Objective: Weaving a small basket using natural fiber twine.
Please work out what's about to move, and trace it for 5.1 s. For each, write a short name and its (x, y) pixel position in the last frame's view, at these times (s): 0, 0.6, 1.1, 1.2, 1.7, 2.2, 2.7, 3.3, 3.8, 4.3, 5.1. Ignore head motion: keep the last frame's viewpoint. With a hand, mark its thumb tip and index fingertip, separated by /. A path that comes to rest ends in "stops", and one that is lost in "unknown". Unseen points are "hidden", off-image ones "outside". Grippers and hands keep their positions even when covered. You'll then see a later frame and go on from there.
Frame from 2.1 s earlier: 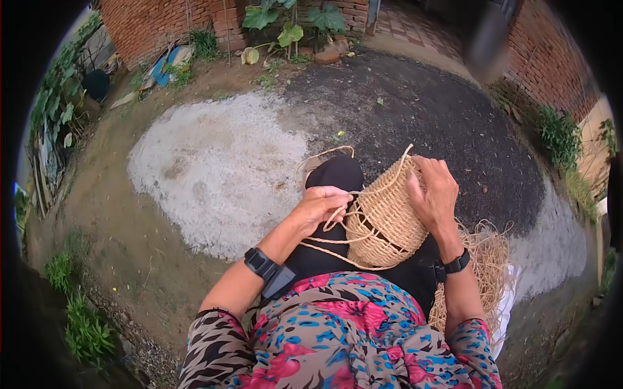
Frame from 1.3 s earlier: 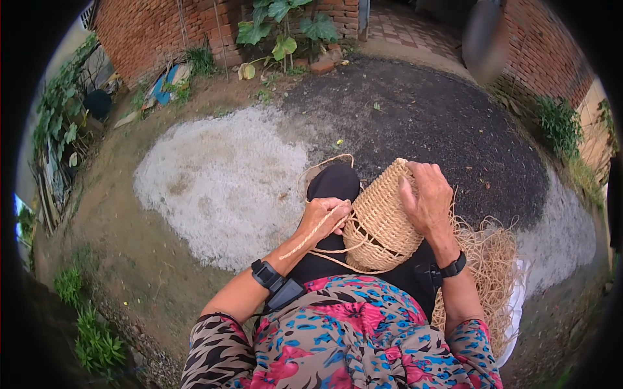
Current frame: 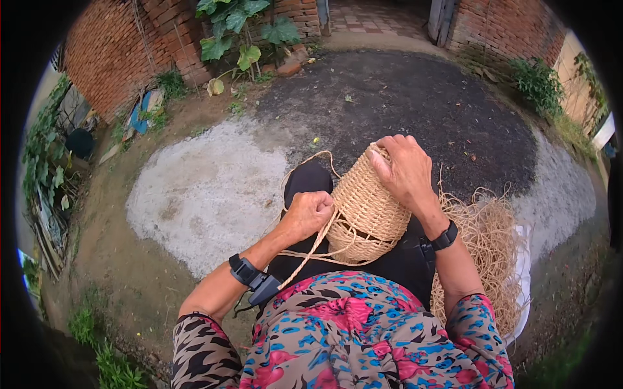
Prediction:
woven straw basket: (369, 207) (368, 209) (363, 208) (363, 209) (359, 209) (364, 211) (364, 208) (359, 205) (357, 203) (365, 194) (371, 219)
working strand of twine: (329, 222) (348, 234) (296, 213) (304, 212) (255, 216) (316, 218) (297, 217) (272, 219) (319, 228) (311, 212) (288, 228)
left hand: (330, 211)/(328, 213) (346, 217)/(341, 222) (209, 200)/(202, 191) (267, 199)/(262, 186) (185, 213)/(180, 212) (311, 217)/(309, 217) (277, 209)/(275, 217) (275, 186)/(284, 189) (327, 210)/(325, 211) (326, 224)/(327, 222) (309, 234)/(318, 228)
right hand: (373, 158)/(383, 150) (376, 154)/(387, 156) (371, 151)/(376, 153) (370, 151)/(376, 156) (371, 151)/(374, 156) (359, 152)/(367, 152) (368, 153)/(370, 148) (368, 149)/(367, 138) (361, 148)/(366, 144) (353, 158)/(357, 141) (384, 254)/(386, 207)

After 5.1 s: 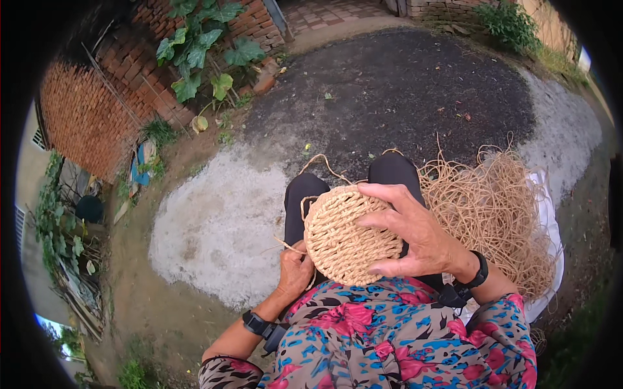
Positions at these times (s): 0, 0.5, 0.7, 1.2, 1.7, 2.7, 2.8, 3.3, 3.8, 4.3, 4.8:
woven straw basket: (352, 235) (362, 229) (361, 225) (366, 209) (362, 210) (362, 210) (361, 211) (361, 212) (364, 214) (361, 214) (357, 212)
working strand of twine: (294, 249) (298, 249) (305, 246) (354, 232) (311, 218) (333, 203) (334, 202) (327, 205) (325, 207) (327, 213) (303, 224)
left hand: (314, 250)/(321, 242) (316, 251)/(319, 247) (320, 250)/(321, 251) (343, 225)/(345, 232) (292, 221)/(297, 219) (338, 219)/(336, 216) (340, 220)/(334, 216) (339, 221)/(329, 222) (333, 219)/(328, 214) (335, 223)/(332, 227) (282, 222)/(281, 219)
right hand: (375, 264)/(364, 222) (383, 254)/(384, 191) (372, 236)/(372, 182) (353, 156)/(363, 144) (362, 155)/(365, 143) (365, 158)/(367, 144) (365, 158)/(367, 145) (365, 160)/(365, 145) (362, 164)/(360, 152) (357, 156)/(351, 151) (352, 154)/(348, 152)

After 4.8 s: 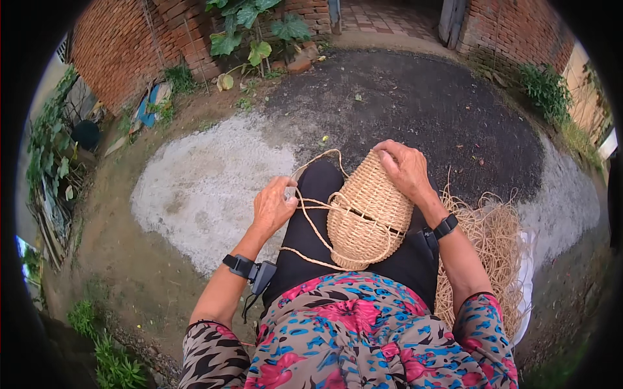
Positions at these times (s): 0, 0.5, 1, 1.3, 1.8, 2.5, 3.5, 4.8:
working strand of twine: (306, 207) (329, 208) (332, 208) (327, 207) (309, 215) (318, 209) (327, 194) (324, 206)
left hand: (290, 197)/(290, 194) (319, 202)/(320, 200) (313, 205)/(316, 196) (305, 202)/(305, 201) (246, 207)/(244, 194) (313, 213)/(311, 206) (326, 200)/(323, 207) (323, 215)/(312, 206)
right hand: (384, 154)/(379, 151) (386, 154)/(380, 149) (388, 156)/(381, 148) (385, 155)/(381, 147) (385, 154)/(381, 148) (380, 150)/(387, 155) (403, 231)/(394, 224) (380, 161)/(385, 149)

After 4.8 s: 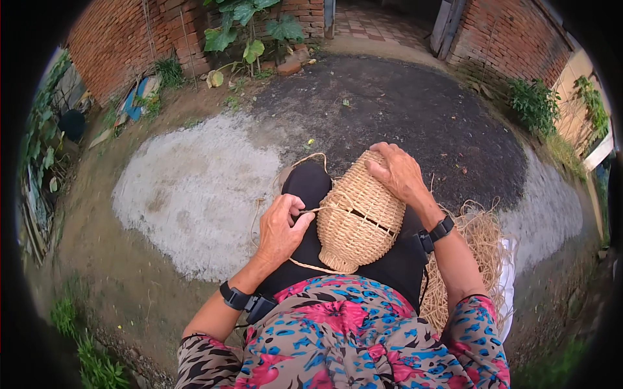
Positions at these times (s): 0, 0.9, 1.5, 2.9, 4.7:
woven straw basket: (362, 211) (378, 218) (371, 227) (362, 219) (370, 222)
working strand of twine: (311, 210) (306, 225) (305, 238) (288, 270) (319, 217)
left hand: (312, 220)/(302, 210) (327, 272)/(327, 235) (299, 252)/(310, 221) (239, 214)/(237, 213) (332, 224)/(336, 221)
right hand: (369, 166)/(374, 155) (405, 166)/(403, 164) (396, 182)/(387, 175) (388, 168)/(387, 170) (398, 176)/(402, 173)

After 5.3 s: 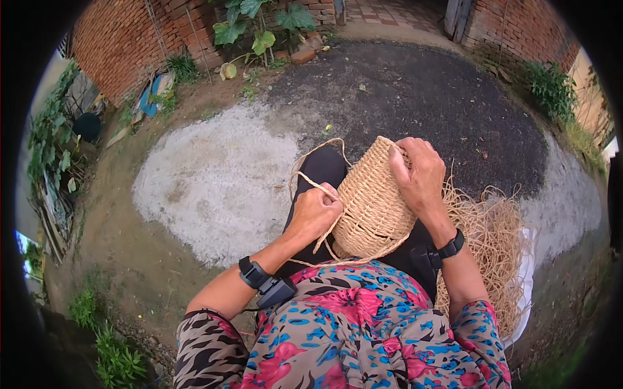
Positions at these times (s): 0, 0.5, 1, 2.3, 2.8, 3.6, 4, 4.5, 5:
woven straw basket: (376, 202) (376, 200) (369, 197) (374, 196) (371, 198) (368, 195) (367, 195) (364, 195) (369, 198)
working strand of twine: (329, 194) (342, 208) (307, 210) (369, 231) (371, 234) (319, 186) (323, 190) (288, 193) (334, 187)
left hand: (337, 202)/(335, 201) (346, 202)/(342, 204) (315, 195)/(315, 196) (343, 198)/(343, 201) (343, 201)/(339, 204) (296, 173)/(292, 177) (303, 179)/(306, 170) (230, 180)/(230, 180) (316, 187)/(315, 187)
right hand: (396, 152)/(400, 149) (382, 144)/(393, 139) (384, 152)/(386, 141) (390, 141)/(390, 133) (375, 144)/(378, 133) (379, 144)/(379, 132) (380, 143)/(379, 133) (379, 140)/(379, 131) (363, 139)/(374, 138)

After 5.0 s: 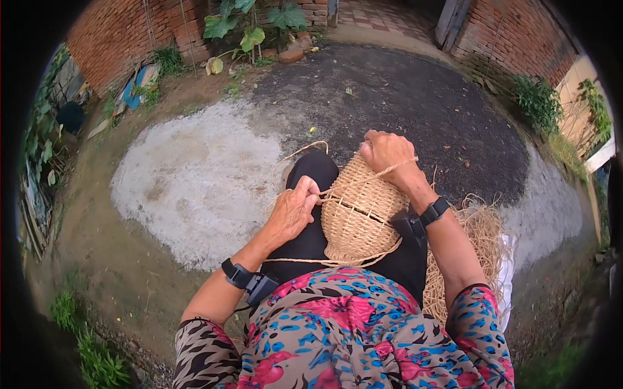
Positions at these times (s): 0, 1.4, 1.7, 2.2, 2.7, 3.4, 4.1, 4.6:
woven straw basket: (365, 205) (364, 194) (371, 195) (372, 191) (368, 199) (364, 201) (367, 204) (369, 201)
working strand of twine: (329, 193) (313, 176) (307, 178) (300, 201) (327, 197) (319, 207) (303, 213) (363, 218)
left hand: (312, 193)/(310, 193) (325, 202)/(323, 201) (324, 195)/(326, 198) (328, 196)/(324, 201) (306, 183)/(306, 187) (321, 192)/(324, 192) (329, 202)/(328, 203) (345, 205)/(340, 209)
right hand: (362, 146)/(371, 145) (386, 150)/(387, 136) (382, 151)/(388, 146) (391, 148)/(396, 142) (384, 141)/(389, 141) (392, 146)/(395, 144) (389, 153)/(392, 149) (373, 143)/(383, 140)

